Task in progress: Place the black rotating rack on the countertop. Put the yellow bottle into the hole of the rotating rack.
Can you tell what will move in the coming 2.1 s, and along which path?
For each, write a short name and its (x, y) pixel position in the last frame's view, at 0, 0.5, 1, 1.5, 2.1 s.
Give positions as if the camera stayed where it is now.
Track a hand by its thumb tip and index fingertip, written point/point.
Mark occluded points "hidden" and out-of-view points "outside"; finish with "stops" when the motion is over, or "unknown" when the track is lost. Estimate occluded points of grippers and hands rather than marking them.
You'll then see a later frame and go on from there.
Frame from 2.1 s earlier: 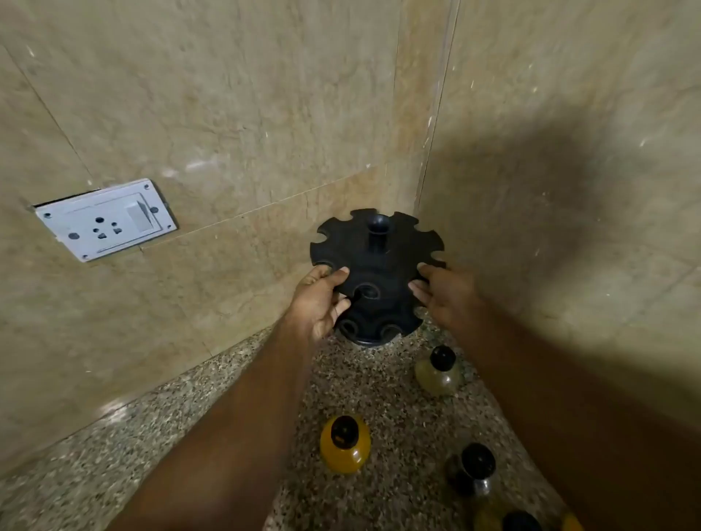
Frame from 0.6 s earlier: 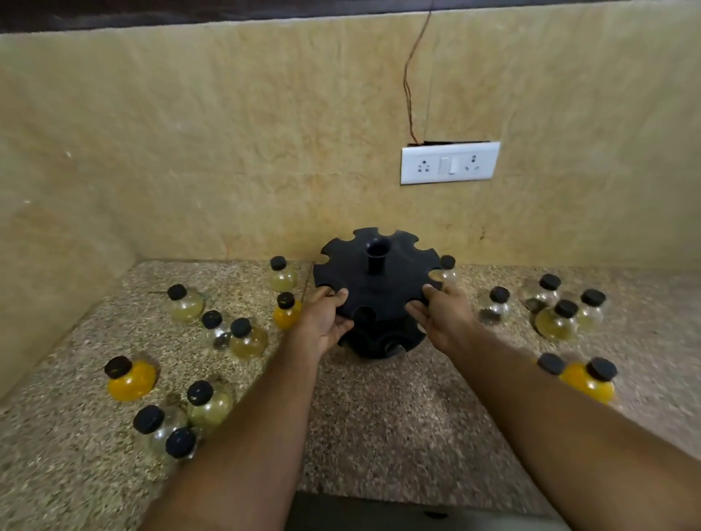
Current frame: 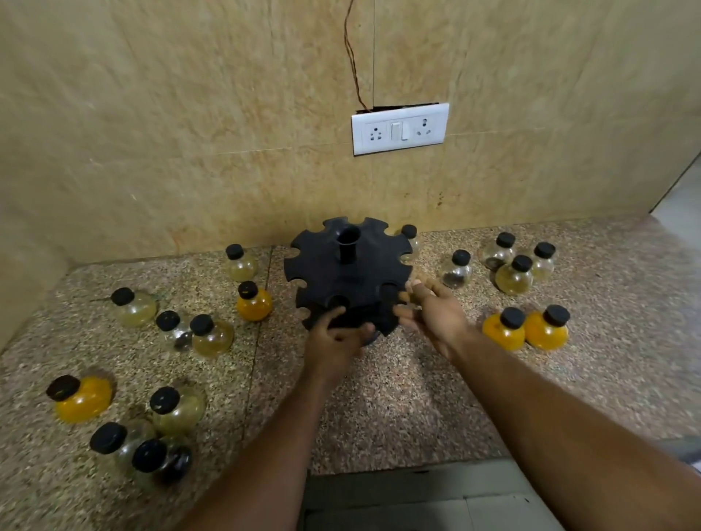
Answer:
orange-yellow round bottle: (504, 331) (518, 324) (525, 318) (460, 315) (419, 317)
left hand: (372, 323)/(348, 314) (474, 362)/(452, 317) (490, 379)/(459, 335) (389, 325)/(403, 332) (376, 329)/(391, 343)
right hand: (413, 282)/(407, 284) (505, 320)/(518, 310) (506, 327)/(513, 305) (441, 332)/(434, 305) (393, 324)/(390, 304)

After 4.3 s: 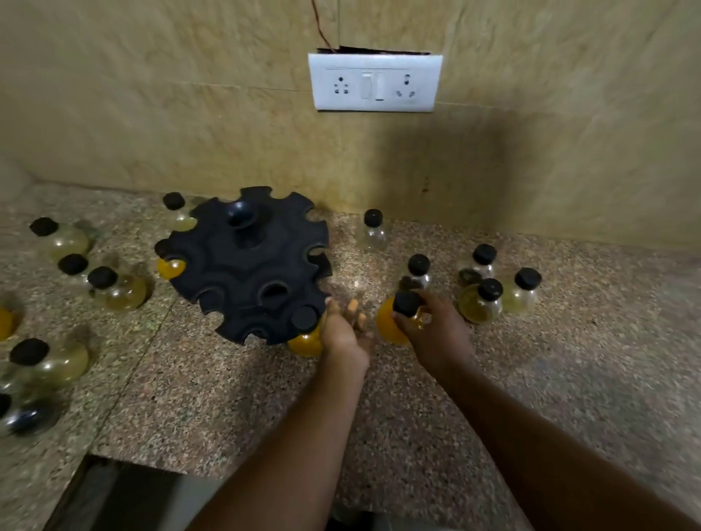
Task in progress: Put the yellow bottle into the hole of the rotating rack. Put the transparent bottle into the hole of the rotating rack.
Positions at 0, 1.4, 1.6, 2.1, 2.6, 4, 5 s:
orange-yellow round bottle: (399, 319) (226, 336) stops
clear bottle with dark spice: (415, 275) (415, 275) (415, 275) (418, 272) (410, 270) (290, 331) (290, 331)
left hand: (334, 296)/(352, 298) (344, 340)/(358, 349) (396, 320)/(391, 325) (420, 345)/(397, 283) (362, 283)/(367, 289) (348, 344)/(361, 355) (455, 371)/(445, 311)
right hand: (395, 314)/(411, 291) (348, 317)/(356, 298) (406, 299)/(415, 288) (409, 272)/(422, 255) (405, 271)/(413, 251) (348, 311)/(356, 281) (477, 295)/(497, 278)

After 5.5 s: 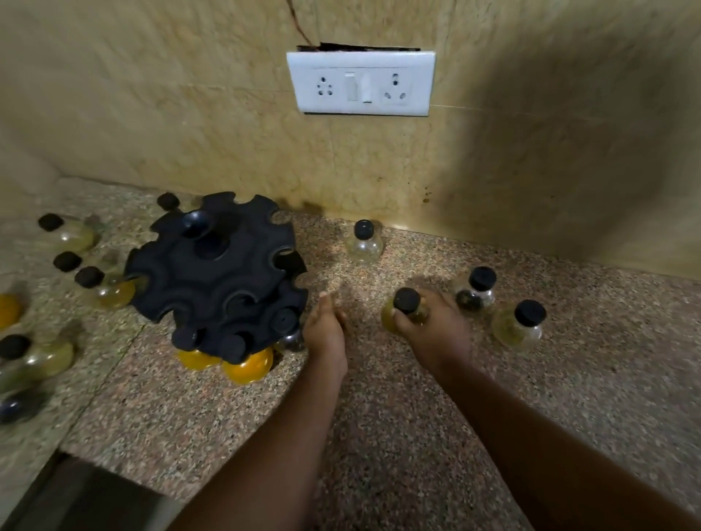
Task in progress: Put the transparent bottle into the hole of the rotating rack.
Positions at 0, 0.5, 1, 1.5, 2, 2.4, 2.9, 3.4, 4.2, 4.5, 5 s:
black rotating rack: (219, 274) (219, 277) (216, 278) (221, 273) (233, 264) stops
clear bottle with mustard-colored spice: (403, 311) (319, 326) (272, 360) (282, 338) (248, 347) stops
clear bottle with pale green spice: (519, 324) (519, 324) (519, 324) (519, 324) (519, 324) (519, 324) (519, 325) (479, 330) (325, 323) (304, 321) (315, 309)
left hand: (325, 296)/(338, 305) (270, 327)/(286, 330) (236, 352)/(247, 365) (247, 342)/(255, 356) (309, 345)/(320, 356) (441, 348)/(437, 329) (480, 388)/(467, 320) (432, 317)/(429, 318) (275, 326)/(296, 329) (261, 333)/(273, 343) (281, 340)/(297, 344)
right hand: (395, 312)/(414, 293) (311, 335)/(317, 305) (259, 366)/(269, 332) (263, 339)/(273, 309) (322, 325)/(335, 301) (473, 336)/(493, 334) (514, 322)/(545, 303) (471, 328)/(501, 308) (311, 336)/(314, 302) (285, 334)/(289, 299) (289, 326)/(300, 285)

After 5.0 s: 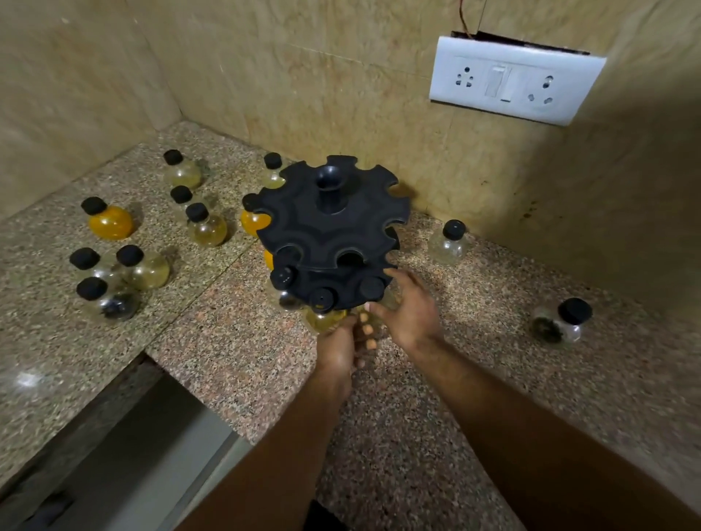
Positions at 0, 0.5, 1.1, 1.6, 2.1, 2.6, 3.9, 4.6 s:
clear bottle with pale green spice: (378, 296) (336, 309) stops
clear bottle with dark spice: (560, 322) (560, 322) (573, 317) (530, 302) (403, 309) (360, 305) hidden (275, 289)
clear bottle with whitish contents: (448, 243) (448, 243) (448, 243) (448, 243) (448, 243) (448, 243) (452, 244) (464, 289)
left hand: (356, 314)/(370, 322) (502, 356)/(492, 337) (511, 390)/(513, 314) (450, 277)/(447, 286) (361, 294)/(380, 305) (333, 303)/(336, 323) (470, 244)/(457, 211) (486, 284)/(471, 244)
right hand: (367, 303)/(386, 267) (509, 327)/(529, 318) (556, 309)/(586, 306) (511, 300)/(537, 289) (388, 312)/(400, 286) (352, 303)/(367, 273) (457, 305)/(491, 282) (473, 295)/(482, 266)

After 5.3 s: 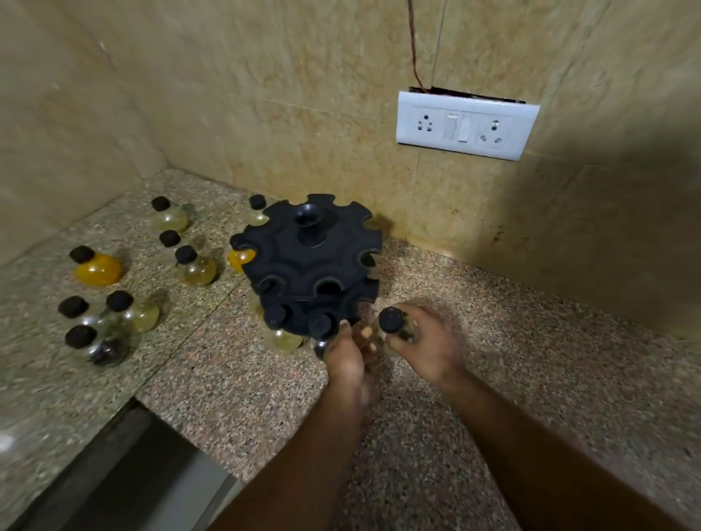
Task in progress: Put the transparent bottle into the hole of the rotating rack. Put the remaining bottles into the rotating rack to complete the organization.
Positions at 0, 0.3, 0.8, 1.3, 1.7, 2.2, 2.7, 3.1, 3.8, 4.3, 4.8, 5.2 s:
black rotating rack: (312, 263) (315, 264) (318, 259) (343, 257) (346, 257) (346, 257) (346, 257) (346, 257) (344, 258) (349, 256) stops
clear bottle with whitish contents: (396, 326) (348, 339) (345, 333) (335, 331) (295, 306) stops
orange-yellow round bottle: (241, 256) (241, 256) (241, 256) (241, 256) (241, 256) (241, 256) (247, 254) (233, 282) (298, 344) (312, 332) stops
left hand: (346, 320)/(364, 327) (310, 331)/(328, 339) (306, 326)/(318, 343) (307, 308)/(318, 319) (262, 312)/(268, 311) (229, 265)/(212, 241) (239, 248)/(243, 233) (233, 275)/(227, 263) (276, 312)/(281, 325) (291, 303)/(289, 317) (294, 320)/(302, 327) (213, 349)/(219, 348)
right hand: (386, 337)/(393, 306) (338, 345)/(349, 313) (331, 337)/(349, 305) (328, 334)/(361, 304) (278, 350)/(297, 338) (208, 344)/(238, 309) (198, 351)/(233, 307) (210, 320)/(240, 301) (285, 346)/(313, 325) (308, 324)/(331, 305) (309, 329)/(338, 312) (218, 365)/(251, 337)

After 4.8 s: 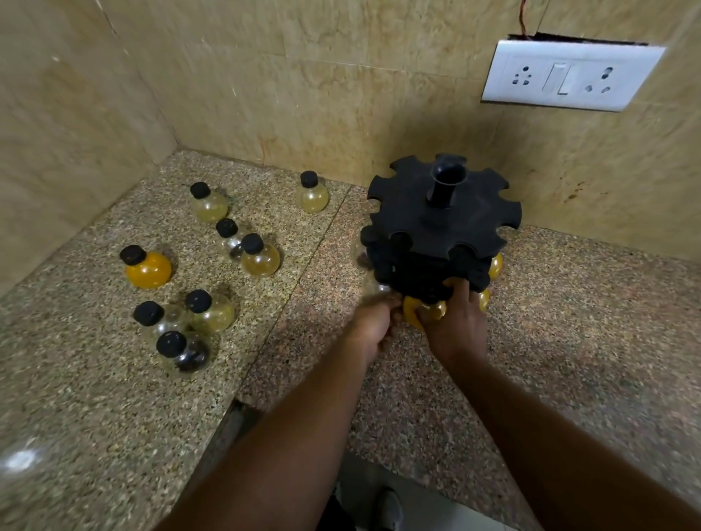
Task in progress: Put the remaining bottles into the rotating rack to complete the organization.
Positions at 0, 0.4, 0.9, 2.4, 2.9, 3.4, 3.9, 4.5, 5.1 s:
black rotating rack: (440, 228) (441, 228) (441, 228) (443, 222) (450, 222) (459, 226) stops
clear bottle with black spice: (184, 351) (184, 351) (184, 354) (402, 258) (392, 247) (380, 234) stops
clear bottle with pale yellow spice: (210, 311) (210, 311) (210, 311) (210, 311) (210, 311) (210, 311) (210, 311) (222, 306) (337, 278)
left hand: (395, 300)/(407, 307) (310, 340)/(315, 338) (201, 350)/(156, 353) (409, 255)/(403, 222) (389, 235)/(376, 210) (287, 303)/(287, 297) (214, 320)/(181, 314) (222, 302)/(203, 290) (345, 281)/(333, 255)
right hand: (419, 308)/(446, 287) (330, 356)/(353, 323) (248, 381)/(276, 337) (438, 242)/(435, 258) (423, 244)/(410, 259) (316, 294)/(318, 292) (226, 358)/(270, 312) (232, 353)/(266, 308) (382, 270)/(387, 271)

